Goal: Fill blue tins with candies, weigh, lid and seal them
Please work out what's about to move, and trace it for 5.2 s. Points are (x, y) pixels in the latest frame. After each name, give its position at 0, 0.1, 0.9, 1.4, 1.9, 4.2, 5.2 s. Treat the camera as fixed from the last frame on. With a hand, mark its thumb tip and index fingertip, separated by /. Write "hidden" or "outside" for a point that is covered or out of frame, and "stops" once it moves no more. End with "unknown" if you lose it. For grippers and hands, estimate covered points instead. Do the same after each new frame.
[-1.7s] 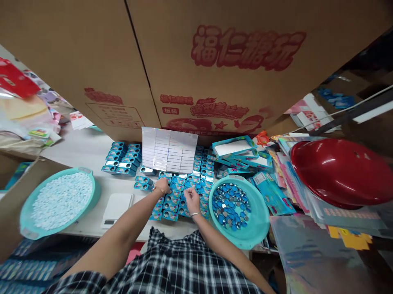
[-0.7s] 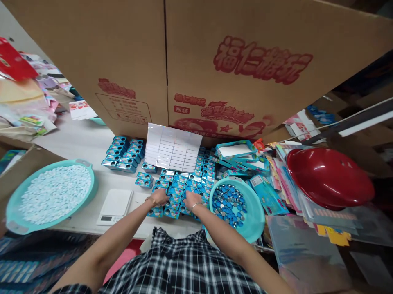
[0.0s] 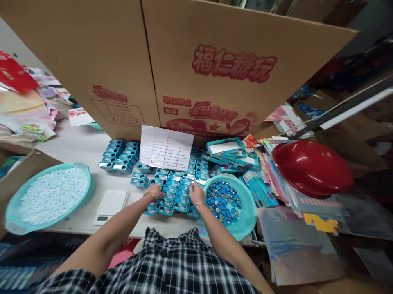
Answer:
left hand: (167, 194)/(161, 195) (166, 190)/(162, 195) (153, 199)/(155, 197) (161, 202)/(160, 198) (163, 202)/(159, 201) unknown
right hand: (190, 187)/(190, 188) (194, 183)/(194, 182) (178, 206)/(177, 202) (193, 197)/(192, 198) (213, 200)/(210, 196) (194, 193)/(199, 189) (193, 197)/(193, 193)

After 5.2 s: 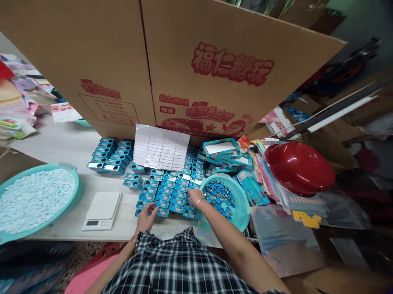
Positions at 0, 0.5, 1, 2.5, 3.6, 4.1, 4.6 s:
left hand: (158, 206)/(155, 203) (168, 205)/(167, 202) (181, 213)/(180, 210) (218, 190)/(220, 194) (175, 208)/(173, 211) unknown
right hand: (189, 198)/(189, 194) (187, 198)/(190, 191) (186, 197)/(190, 192) (233, 199)/(232, 196) (187, 204)/(189, 198) (197, 194)/(199, 198) (202, 203)/(203, 200)

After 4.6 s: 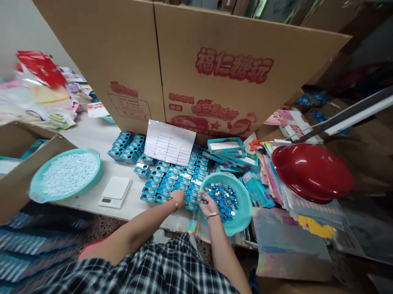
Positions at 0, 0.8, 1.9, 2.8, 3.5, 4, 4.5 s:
left hand: (190, 199)/(185, 199) (136, 196)/(139, 195) unknown
right hand: (201, 195)/(202, 192) (160, 198)/(164, 193) (148, 191)/(150, 186) (208, 197)/(215, 199) (232, 195)/(230, 200) (158, 173)/(157, 175) (165, 166)/(164, 169)

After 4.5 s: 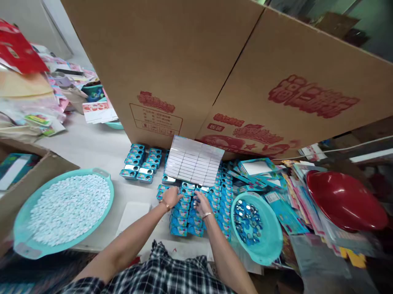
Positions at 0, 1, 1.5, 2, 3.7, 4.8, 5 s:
white gridded holographic sheet: (193, 162) (193, 162) (193, 162) (195, 163) (197, 230) (197, 224) (197, 224)
left hand: (181, 195)/(178, 193) (182, 196)/(179, 192) (183, 195)/(180, 191) (186, 157)/(178, 153) (211, 262)/(214, 233) (183, 186)/(181, 181) (184, 184)/(182, 182)
right hand: (197, 192)/(192, 192) (185, 192)/(187, 186) (183, 192)/(187, 188) (219, 201)/(219, 205) (209, 188)/(215, 188) (202, 185)/(202, 182) (200, 184)/(199, 182)

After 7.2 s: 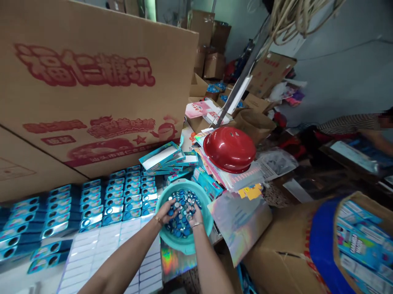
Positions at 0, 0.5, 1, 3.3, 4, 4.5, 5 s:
handful of shiny blue round pieces: (173, 212) (166, 214) (135, 223) (66, 221) hidden hidden hidden
handful of shiny blue round pieces: hidden hidden (175, 220) (114, 198) hidden hidden hidden
left hand: (177, 198)/(177, 201) (167, 200)/(173, 203) (138, 208)/(143, 214) (73, 211)/(76, 211) (86, 210)/(84, 214) stops

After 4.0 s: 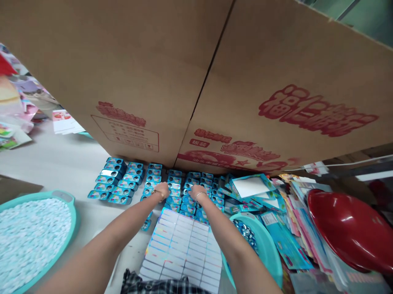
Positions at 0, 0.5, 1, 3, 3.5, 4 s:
left hand: (170, 193)/(167, 195) (170, 192)/(166, 195) (170, 192)/(166, 195) (170, 183)/(169, 181) (170, 185)/(168, 185) (174, 180)/(171, 182)
right hand: (189, 193)/(190, 192) (185, 192)/(189, 189) (190, 194)/(191, 192) (189, 184)/(191, 185) (193, 179)/(193, 179) (190, 182)/(191, 182)

